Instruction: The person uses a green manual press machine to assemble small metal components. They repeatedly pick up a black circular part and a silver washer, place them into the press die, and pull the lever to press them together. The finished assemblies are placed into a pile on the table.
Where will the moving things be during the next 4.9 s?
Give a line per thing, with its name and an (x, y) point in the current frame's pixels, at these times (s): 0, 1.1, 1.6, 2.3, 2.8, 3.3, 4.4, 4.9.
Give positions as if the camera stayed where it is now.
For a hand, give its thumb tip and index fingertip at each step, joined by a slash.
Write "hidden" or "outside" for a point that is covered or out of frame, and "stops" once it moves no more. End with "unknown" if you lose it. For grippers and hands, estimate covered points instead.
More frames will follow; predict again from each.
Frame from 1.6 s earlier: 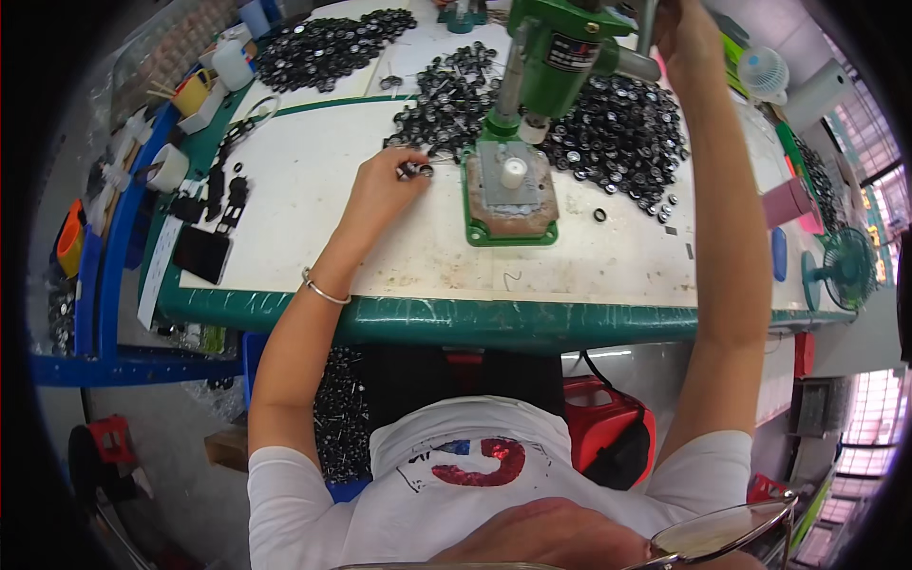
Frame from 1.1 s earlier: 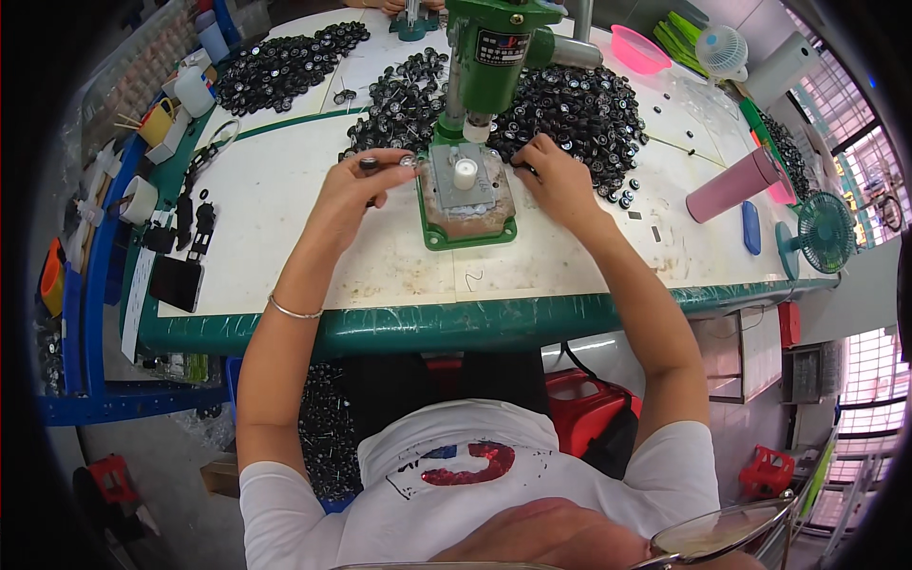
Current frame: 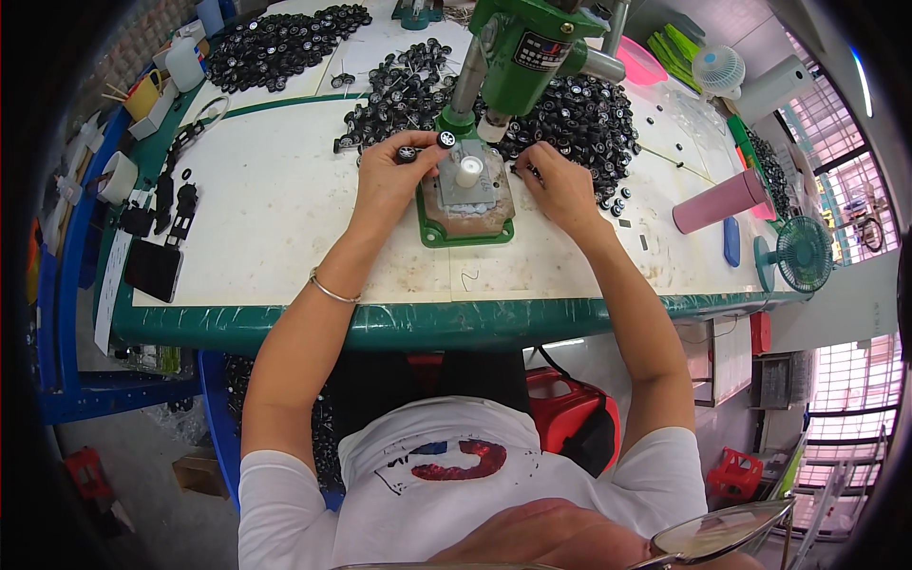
metal press lever: (618, 21) (618, 21) outside (647, 36) (654, 45) (601, 25) (622, 11) (622, 11)
bunch of black toy wheels on axles: (408, 154) (425, 152) (439, 147) (443, 151) (451, 155) (383, 140) (423, 140) (460, 140)
black wheel with silver hub: (533, 172) (472, 165) (472, 165) (472, 165) hidden hidden hidden hidden
left hand: (446, 149)/(442, 140) (465, 151)/(464, 142) (482, 149)/(484, 142) (483, 153)/(483, 147) (488, 156)/(494, 133) (403, 137)/(407, 131) (449, 146)/(448, 135) (490, 152)/(487, 142)
right hand: (523, 171)/(528, 167) (492, 140)/(483, 134) outside unknown

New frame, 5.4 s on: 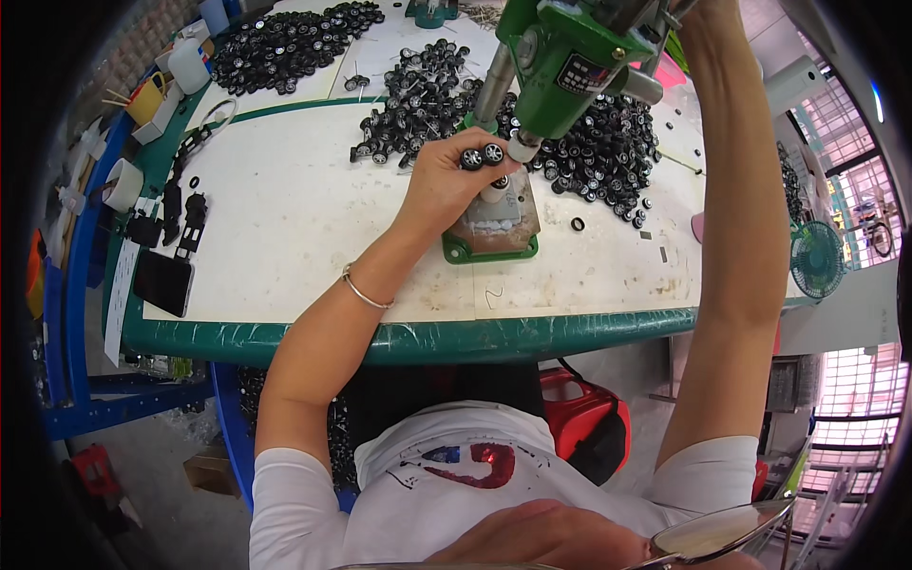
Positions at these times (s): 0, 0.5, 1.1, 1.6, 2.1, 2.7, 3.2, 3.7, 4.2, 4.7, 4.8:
metal press lever: (670, 21) (687, 50) (699, 67) (654, 26) (665, 45) (665, 45) (665, 45) (642, 12) (682, 39) (713, 79) (693, 70)
bunch of black toy wheels on axles: (482, 157) (476, 158) (477, 160) (375, 153) (382, 153) (435, 155) (461, 150) (457, 151) (475, 152) (471, 159) (476, 160)
black wheel with silver hub: hidden hidden hidden hidden (563, 186) (501, 186) (494, 184) (494, 184) (494, 184) (494, 184) hidden
left hand: (512, 168)/(510, 155) (508, 169)/(505, 156) (509, 173)/(510, 153) (407, 157)/(399, 156) (408, 162)/(397, 152) (465, 163)/(466, 157) (494, 164)/(492, 153) (508, 166)/(505, 146) (510, 167)/(504, 150) (506, 175)/(503, 156) (509, 177)/(507, 160)

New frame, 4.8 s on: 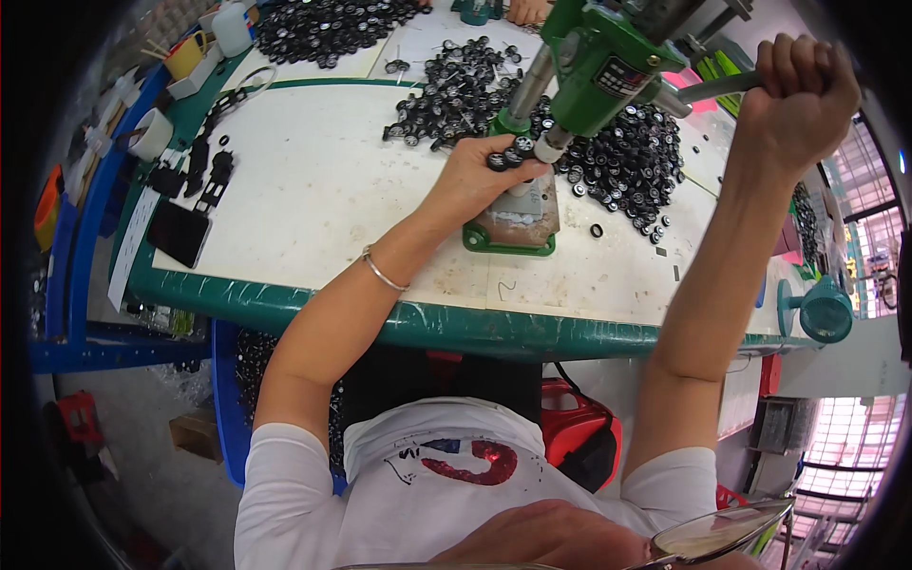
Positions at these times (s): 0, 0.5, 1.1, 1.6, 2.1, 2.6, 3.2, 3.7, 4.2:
metal press lever: (727, 84) (703, 48) (694, 47) (694, 47) (694, 47) (716, 32) (738, 94) (704, 38) (698, 56)
bunch of black toy wheels on axles: (510, 154) (436, 131) (455, 132) (474, 134) (504, 137) (512, 141) (511, 146) (507, 135) (356, 121)
black wheel with silver hub: hidden hidden (588, 201) (529, 174) (527, 175) (527, 175) (527, 175) (526, 173) hidden
left hand: (541, 175)/(540, 158) (460, 144)/(441, 145) (438, 153)/(418, 148) (507, 151)/(504, 147) (539, 165)/(533, 151) (548, 164)/(539, 156) (539, 171)/(537, 158) (540, 155)/(536, 148) (379, 131)/(372, 125)

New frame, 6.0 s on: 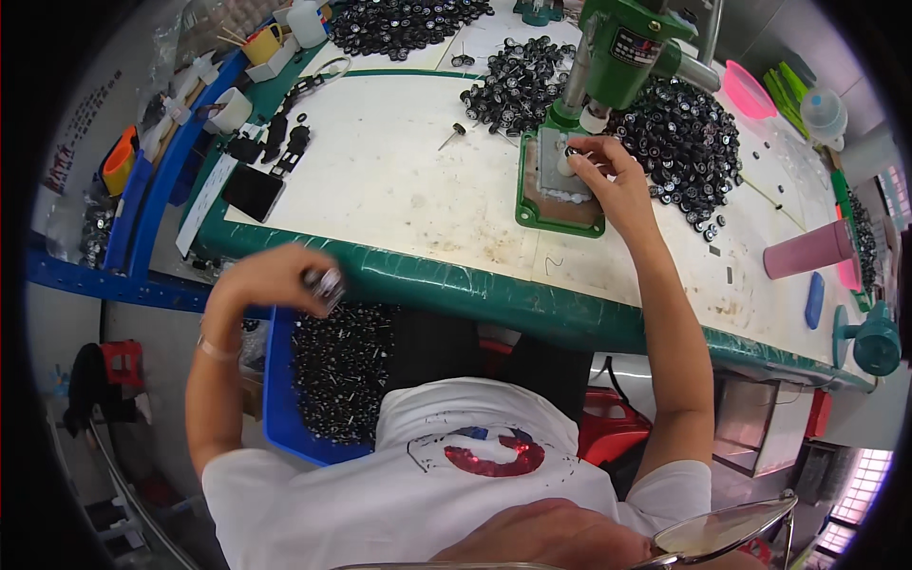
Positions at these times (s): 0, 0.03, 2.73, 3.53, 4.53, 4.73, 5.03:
bunch of black toy wheels on axles: (323, 285) (303, 305) hidden hidden hidden hidden hidden
bunch of black toy wheels on axles: hidden hidden (575, 118) (483, 116) (561, 129) (568, 131) (558, 135)
black wheel with silver hub: hidden hidden hidden (617, 159) (577, 157) stops
left hand: (320, 317)/(332, 289) (297, 340)/(312, 308) (583, 132)/(588, 121) (504, 131)/(486, 129) (583, 147)/(585, 138) stops

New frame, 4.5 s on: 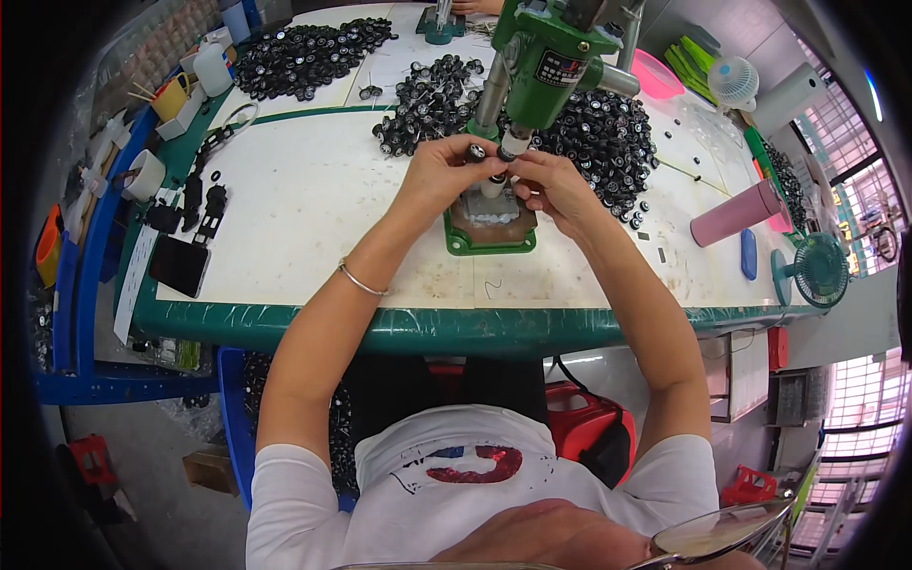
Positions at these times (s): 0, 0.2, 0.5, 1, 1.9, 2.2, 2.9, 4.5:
metal press lever: (631, 31) (631, 31) (631, 31) (631, 28) (635, 37) (652, 59) (644, 22) (631, 34)
bunch of black toy wheels on axles: (476, 152) (483, 153) (473, 158) (476, 157) (475, 158) (470, 162) (396, 126) (428, 146)
left hand: (500, 167)/(500, 156) (507, 167)/(507, 160) (506, 167)/(506, 159) (506, 164)/(507, 158) (507, 167)/(508, 159) (503, 168)/(503, 162) (411, 121)/(416, 111) (479, 162)/(476, 155)
right hand: (511, 164)/(500, 160) (557, 132)/(544, 125) outside outside outside (763, 27)/(754, 53) outside (525, 142)/(508, 149)

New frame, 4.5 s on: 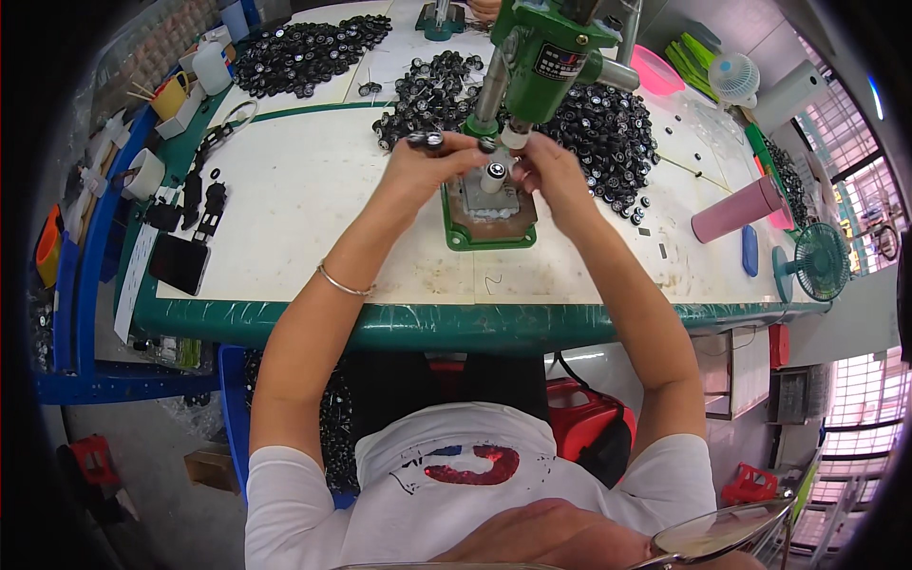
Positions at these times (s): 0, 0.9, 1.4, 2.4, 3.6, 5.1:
metal press lever: (630, 28) (638, 33) (670, 59) (639, 32) (634, 28) (643, 26)
bunch of black toy wheels on axles: (426, 141) (454, 148) (457, 152) (422, 150) (459, 146) (472, 145)
left hand: (478, 157)/(474, 150) (505, 159)/(503, 154) (505, 162)/(506, 152) (430, 158)/(425, 144) (485, 160)/(481, 157) (507, 160)/(498, 162)
right hand: (525, 137)/(508, 144) outside (762, 21)/(744, 50) (650, 20)/(628, 24) (512, 156)/(504, 152) outside

